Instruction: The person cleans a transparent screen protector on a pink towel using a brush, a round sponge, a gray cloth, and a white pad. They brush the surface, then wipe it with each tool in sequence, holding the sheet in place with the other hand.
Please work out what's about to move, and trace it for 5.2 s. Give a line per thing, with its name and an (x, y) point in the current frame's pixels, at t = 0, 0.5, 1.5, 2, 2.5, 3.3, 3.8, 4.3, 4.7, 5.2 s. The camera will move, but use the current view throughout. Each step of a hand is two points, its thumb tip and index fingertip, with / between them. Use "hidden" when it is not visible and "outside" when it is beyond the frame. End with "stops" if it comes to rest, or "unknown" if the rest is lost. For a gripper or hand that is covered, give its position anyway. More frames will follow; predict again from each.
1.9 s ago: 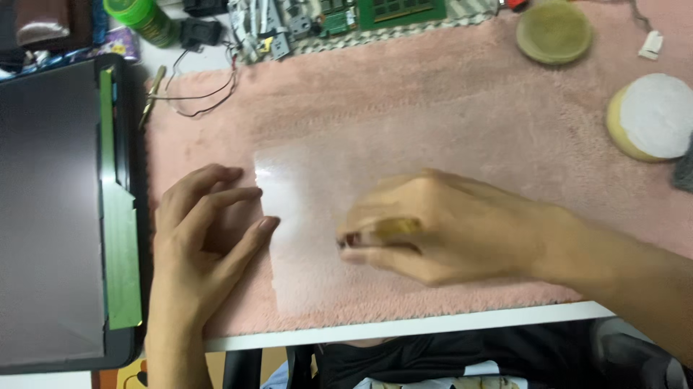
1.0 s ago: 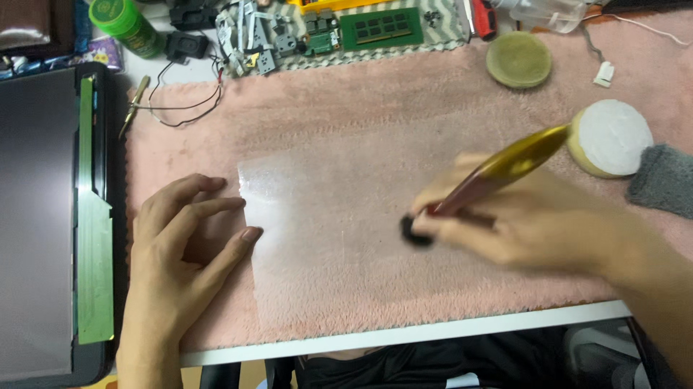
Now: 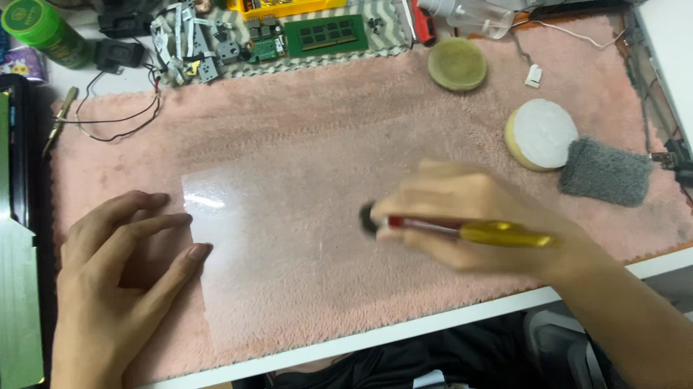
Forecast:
brush with red and gold handle: (449, 229) (497, 192) (543, 177) (553, 213) (583, 231) (525, 243) (519, 219) (451, 226) (437, 260) (381, 289)
left hand: (199, 255)/(179, 217) (197, 253)/(178, 220) (199, 250)/(177, 214) (192, 246)/(182, 214) (196, 249)/(184, 216) (198, 250)/(186, 219) (198, 254)/(188, 223) (200, 259)/(191, 229) stops
right hand: (386, 239)/(372, 230) (429, 235)/(433, 247) (469, 198)/(464, 199) (489, 242)/(481, 243) (521, 260)/(524, 270) (480, 268)/(504, 285) (454, 246)/(456, 242) (396, 249)/(401, 236) (369, 274)/(372, 260) (313, 308)/(296, 285)

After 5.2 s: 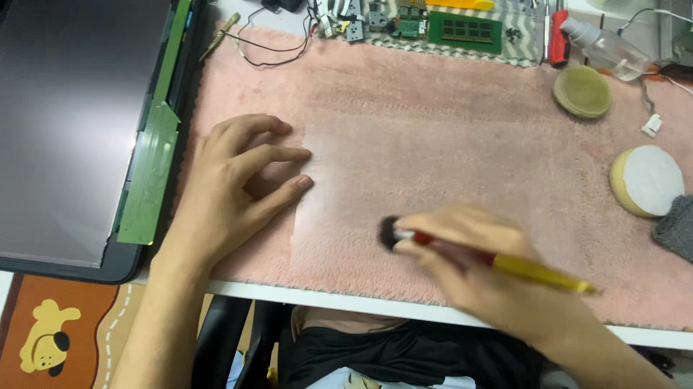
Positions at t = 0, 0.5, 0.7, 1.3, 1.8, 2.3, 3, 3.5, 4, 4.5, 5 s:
brush with red and gold handle: (480, 257) (420, 279) (411, 236) (357, 248) (336, 248) (350, 166) (339, 59) (346, 97) (351, 113) (344, 156) (335, 176)
left hand: (310, 188)/(308, 159) (308, 187)/(307, 161) (307, 186)/(306, 160) (305, 191)/(302, 164) (305, 190)/(302, 164) (277, 162)/(287, 155) (278, 164)/(274, 148) (271, 157)/(285, 143) (265, 153)/(280, 131) (269, 157)/(284, 138) (275, 161)/(288, 148)
right hand: (405, 257)/(397, 232) (353, 282)/(359, 271) (368, 260)/(378, 244) (306, 270)/(309, 259) (288, 279)/(291, 261) (301, 208)/(300, 195) (310, 105)/(325, 113) (292, 136)/(312, 158) (314, 156)/(322, 160) (288, 192)/(289, 190) (301, 213)/(312, 206)

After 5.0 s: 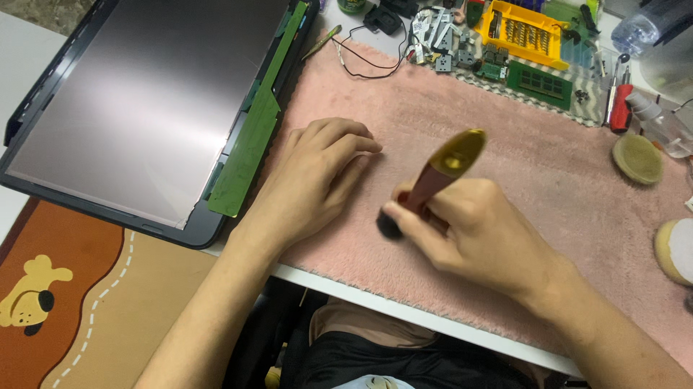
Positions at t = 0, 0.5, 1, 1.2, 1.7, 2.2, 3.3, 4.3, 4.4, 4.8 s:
brush with red and gold handle: (428, 186) (418, 239) (442, 251) (448, 252) (455, 235) (468, 205) (464, 160) (477, 95) (476, 107) (490, 106)
left hand: (370, 161)/(379, 152) (370, 165)/(380, 158) (379, 179)/(381, 161) stops
right hand: (389, 214)/(397, 209) (372, 244)/(367, 239) (391, 280)/(394, 273) (398, 255)/(382, 241) (413, 275)/(399, 265) (426, 231)/(422, 220) (419, 183)/(416, 174) (428, 130)/(426, 132) (420, 129)/(414, 128) (428, 135)/(425, 153)

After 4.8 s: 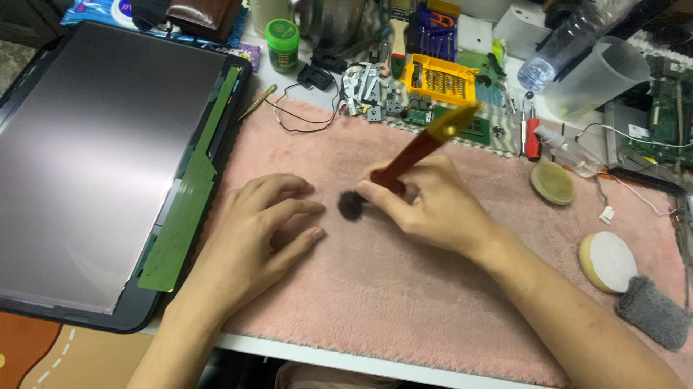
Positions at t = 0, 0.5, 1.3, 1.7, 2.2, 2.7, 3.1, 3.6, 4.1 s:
brush with red and gold handle: (412, 156) (425, 154) (432, 195) (433, 193) (428, 189) (427, 221) (428, 247) (425, 249) (410, 282)
right hand: (360, 187)/(362, 201) (391, 179)/(389, 188) (384, 216)/(371, 209) (383, 227)/(373, 227) (400, 222)/(402, 236) (380, 243)/(373, 243) (380, 272)/(371, 264) (391, 286)/(391, 298) (376, 295)/(374, 291)

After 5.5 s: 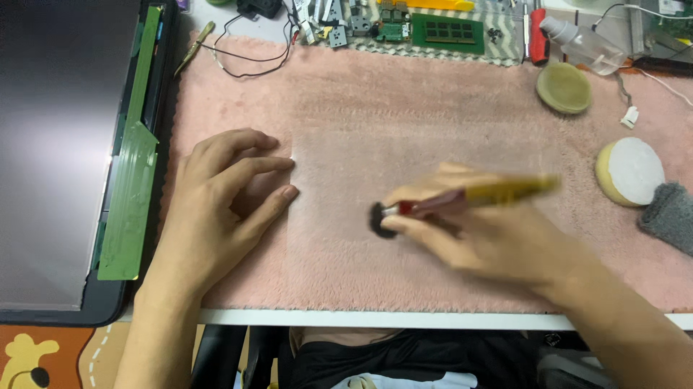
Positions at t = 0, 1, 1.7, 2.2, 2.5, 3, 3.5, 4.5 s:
brush with red and gold handle: (449, 200) (466, 138) (432, 145) (411, 121) (424, 90) (426, 101) (456, 96) (465, 184)
right hand: (397, 226)/(388, 215) (404, 182)/(397, 185) (394, 185)/(396, 193) (377, 151)/(380, 155) (387, 135)/(397, 139) (384, 137)/(382, 148) (419, 147)/(420, 168) (426, 216)/(413, 206)

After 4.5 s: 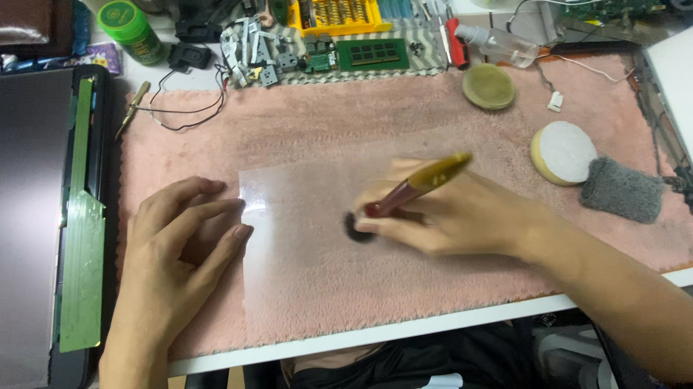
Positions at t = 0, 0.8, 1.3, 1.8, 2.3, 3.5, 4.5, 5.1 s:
brush with red and gold handle: (403, 196) (437, 224) (422, 248) (454, 306) (442, 280) (439, 235) (423, 171) (401, 123)
left hand: (243, 233)/(241, 207) (244, 233)/(242, 208) (245, 232)/(242, 208) (246, 232)/(242, 207) (246, 234)/(244, 207) (247, 232)/(245, 206) (240, 229)/(242, 206) (222, 219)/(221, 249)
right hand: (370, 232)/(360, 224) (391, 260)/(400, 259) (382, 246)/(376, 242) (382, 307)/(393, 310) (414, 290)/(445, 310) (390, 247)/(393, 253) (376, 196)/(389, 219) (369, 151)/(392, 187)

